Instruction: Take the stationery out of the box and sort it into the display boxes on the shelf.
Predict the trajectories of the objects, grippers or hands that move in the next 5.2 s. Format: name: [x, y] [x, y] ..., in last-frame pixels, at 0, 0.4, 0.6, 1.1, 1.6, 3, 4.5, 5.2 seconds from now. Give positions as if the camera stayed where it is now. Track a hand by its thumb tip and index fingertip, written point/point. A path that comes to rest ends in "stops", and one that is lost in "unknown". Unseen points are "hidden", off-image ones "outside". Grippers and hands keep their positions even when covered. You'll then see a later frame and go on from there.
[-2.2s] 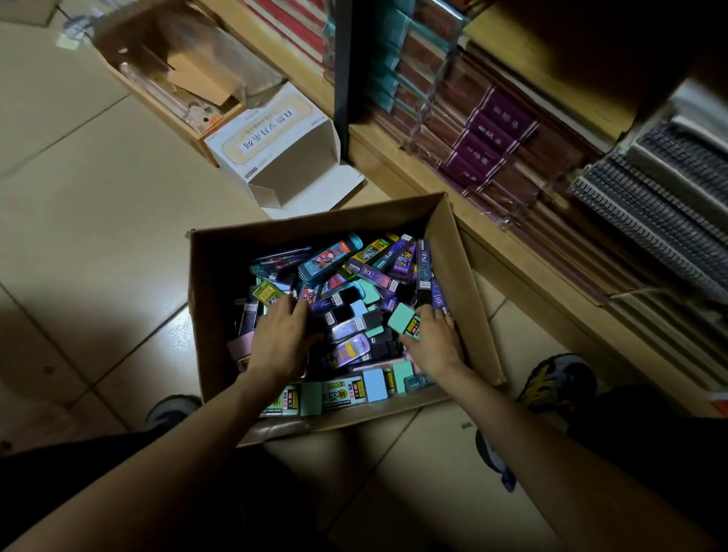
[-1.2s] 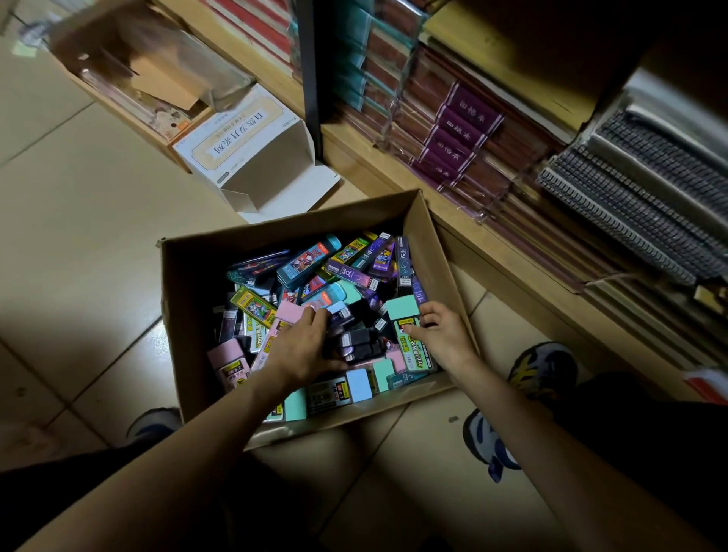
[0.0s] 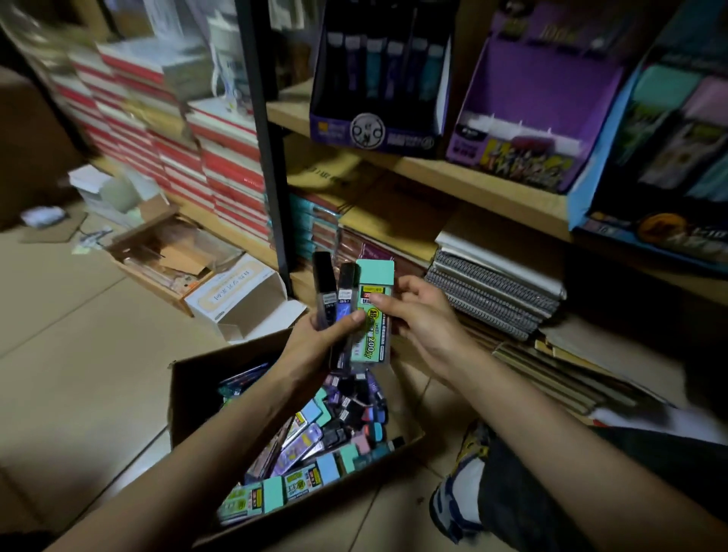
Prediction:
wide lead case with mint-green cap: [372, 311] [389, 236] [401, 200] [656, 76] [675, 112] [649, 113] stops
slim blue lead case with black cap: [344, 310] [353, 232] [363, 197] [442, 125] [451, 155] [470, 144] [410, 68] hidden
slim dark pink lead case with black cap: [325, 294] [334, 194] [342, 171] [416, 108] [432, 123] [451, 108] [267, 118] [366, 64]
slim dark purple lead case with black cap: hidden hidden hidden hidden hidden hidden [280, 138] [278, 105]
left hand: [363, 318]/[368, 304] [384, 243]/[375, 216] [393, 206]/[386, 180] [475, 115]/[459, 124] [492, 149]/[472, 155] [504, 140]/[495, 133] [272, 107]/[297, 140] [259, 84]/[296, 120]
right hand: [370, 297]/[374, 284] [403, 192]/[393, 193] [420, 154]/[411, 152] [700, 32]/[714, 15] [699, 86]/[721, 59] [484, 107]/[486, 105] [410, 29]/[421, 41] [391, 12]/[393, 6]

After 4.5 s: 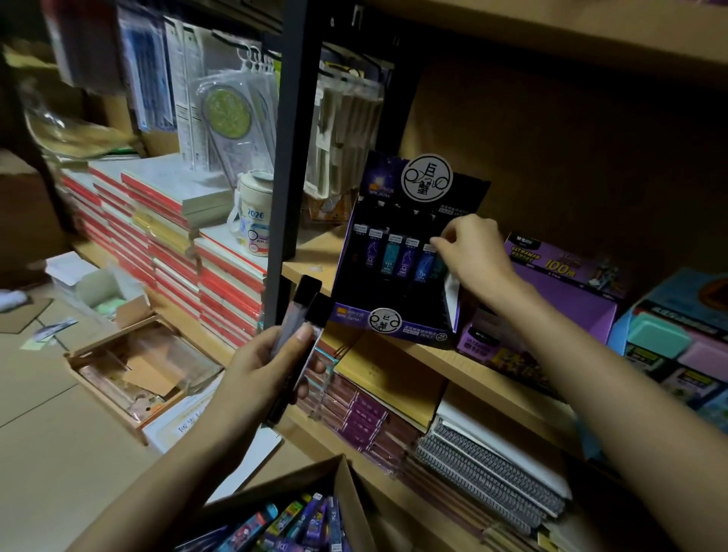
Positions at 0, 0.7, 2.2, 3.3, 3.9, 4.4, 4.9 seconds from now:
slim dark pink lead case with black cap: [293, 319] [396, 281] [444, 267] stops
slim dark purple lead case with black cap: [305, 347] [308, 316] [323, 340] [361, 233] [356, 246] stops
left hand: [307, 333]/[320, 344] [297, 309]/[322, 326] [337, 327]/[330, 324] [340, 310]/[338, 284] [317, 338]/[320, 320] outside/[244, 540] outside/[224, 551]
right hand: [431, 237]/[438, 244] [425, 250]/[427, 245] [457, 227]/[458, 210] [364, 219]/[364, 208] [367, 249]/[369, 235] [337, 520]/[330, 511] outside/[322, 527]

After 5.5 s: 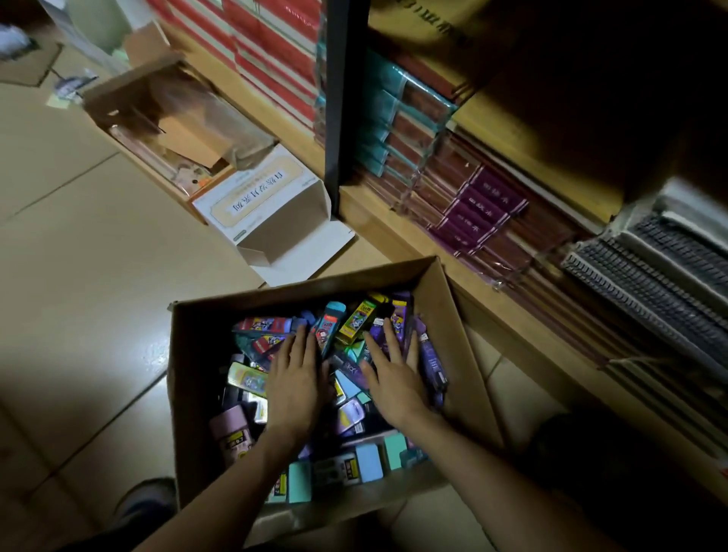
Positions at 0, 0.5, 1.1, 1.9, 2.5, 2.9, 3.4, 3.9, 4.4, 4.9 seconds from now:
slim navy lead case with black cap: hidden hidden hidden [411, 380] [413, 381] [417, 401] [470, 423] outside hidden hidden
purple cartoon lead case: hidden hidden hidden [395, 352] [392, 348] [391, 365] [400, 374] [493, 269] hidden hidden
purple cartoon lead case: hidden hidden hidden hidden hidden [391, 414] [412, 429] [467, 392] [588, 235] [632, 95]
teal cartoon lead case: hidden hidden hidden hidden hidden hidden hidden hidden [502, 319] [556, 185]
left hand: [326, 354]/[308, 326] [318, 376]/[309, 375] [326, 341]/[314, 330] [335, 349]/[326, 341] [341, 344]/[341, 342] [375, 350]/[374, 347] [433, 363]/[403, 339] [532, 251]/[472, 241] unknown
right hand: [364, 356]/[368, 325] [397, 382]/[400, 343] [396, 328]/[404, 318] [393, 376]/[405, 351] [394, 378]/[400, 346] [388, 389]/[394, 355] [436, 427]/[433, 360] outside/[699, 243] unknown

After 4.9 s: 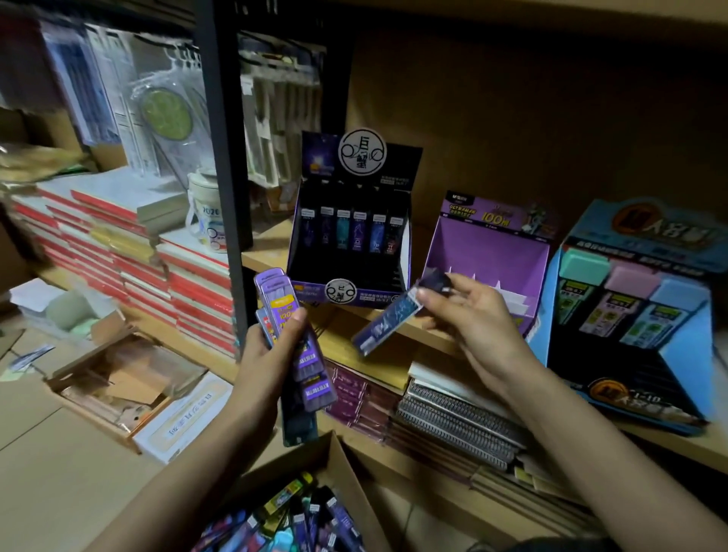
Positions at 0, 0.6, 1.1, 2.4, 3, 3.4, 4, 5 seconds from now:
slim navy lead case with black cap: [398, 313] [329, 223] [328, 227] stops
purple cartoon lead case: [287, 320] [233, 310] [224, 312] [320, 262] [474, 215] [445, 245] [439, 248] [439, 248]
purple cartoon lead case: hidden hidden hidden [234, 324] [265, 316] [272, 318] [282, 323] [335, 338]
purple cartoon lead case: [312, 380] [265, 367] [256, 370] [268, 380] [298, 371] [303, 373] [311, 381] [317, 401]
teal cartoon lead case: hidden hidden hidden [249, 308] [279, 299] [285, 301] [296, 307] [308, 343]
teal cartoon lead case: [297, 410] [256, 402] [247, 405] [250, 418] [281, 410] [284, 410] [291, 419] [305, 448]
left hand: [302, 310]/[301, 316] [250, 303]/[254, 305] [237, 307]/[245, 307] [245, 312]/[261, 317] [273, 306]/[288, 313] [281, 309]/[293, 315] [293, 314]/[301, 328] [332, 341]/[327, 346]
right hand: [415, 294]/[414, 283] [331, 202]/[335, 190] [321, 213]/[333, 212] [330, 238]/[335, 248] [485, 195]/[491, 192] [447, 240]/[449, 240] [397, 273]/[393, 288] [334, 321]/[331, 329]

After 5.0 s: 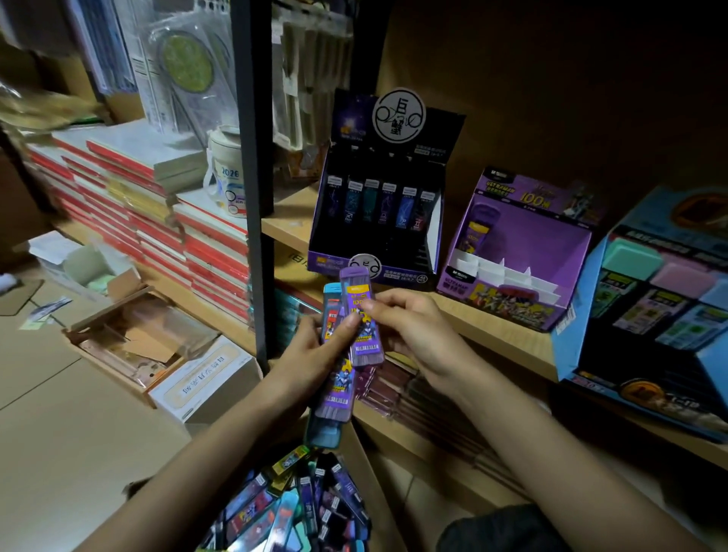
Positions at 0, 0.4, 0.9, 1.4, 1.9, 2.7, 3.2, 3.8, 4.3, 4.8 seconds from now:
purple cartoon lead case: [361, 316] [385, 304] [518, 206] [480, 229] [480, 229] hidden hidden hidden hidden hidden
purple cartoon lead case: [339, 379] [360, 371] [351, 344] [349, 348] [353, 348] [509, 198] [478, 228] stops
blue cartoon lead case with red label: hidden hidden hidden hidden hidden [342, 323] [348, 324] [348, 313] [383, 291] [572, 210]
teal cartoon lead case: [331, 319] [350, 308] [342, 297] [338, 300] [341, 304] [342, 289] [352, 290] [339, 289] [344, 304] [345, 291]
teal cartoon lead case: [324, 423] [353, 419] [343, 407] [340, 410] [345, 414] [351, 383] [355, 386] [354, 381] [362, 370] [356, 367]
left hand: [358, 319]/[349, 322] [371, 308]/[366, 310] [357, 300]/[351, 299] [357, 305]/[351, 300] [359, 301]/[353, 302] [340, 293]/[343, 281] [351, 297]/[351, 280] [346, 291]/[343, 279] [352, 291]/[352, 285] [352, 296]/[352, 276]
right hand: [360, 298]/[355, 306] [384, 291]/[383, 294] [519, 210]/[532, 204] [478, 235]/[482, 238] [381, 305]/[387, 308] [509, 195]/[523, 189] [478, 229]/[490, 230] [341, 348]/[355, 351] [397, 314]/[396, 318] [589, 201]/[597, 185]

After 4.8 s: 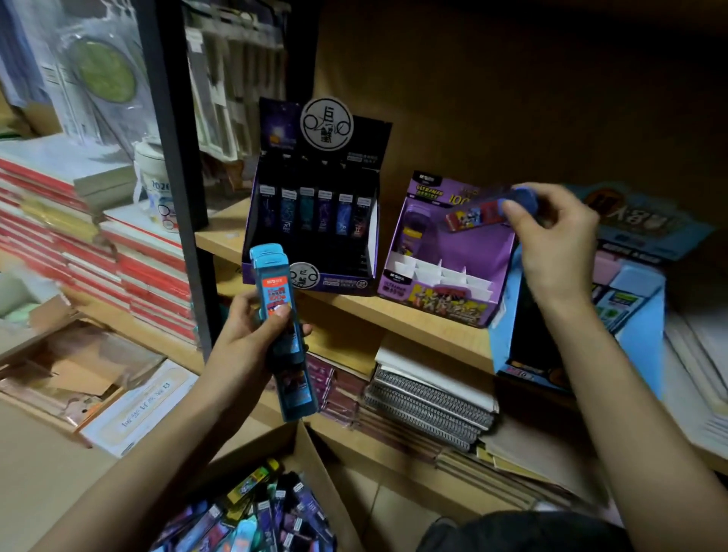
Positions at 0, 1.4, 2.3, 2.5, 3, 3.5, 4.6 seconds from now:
blue cartoon lead case with red label: [491, 209] [435, 250] stops
teal cartoon lead case: [278, 303] [318, 324] [498, 209] [472, 222] [462, 242] hidden [487, 235]
teal cartoon lead case: [292, 380] [301, 400] [306, 360] [306, 363] [333, 365] [471, 244] [462, 252]
left hand: [285, 307]/[285, 287] [325, 335]/[326, 305] [308, 327]/[318, 304] [311, 333]/[320, 309] [335, 338]/[343, 320] [477, 219]/[483, 206] [433, 253]/[434, 239]
right hand: [504, 200]/[510, 185] [326, 308]/[327, 290] [503, 197]/[509, 182] [476, 205]/[482, 192] [463, 230]/[466, 221] [534, 267]/[532, 254] [493, 305]/[483, 288]

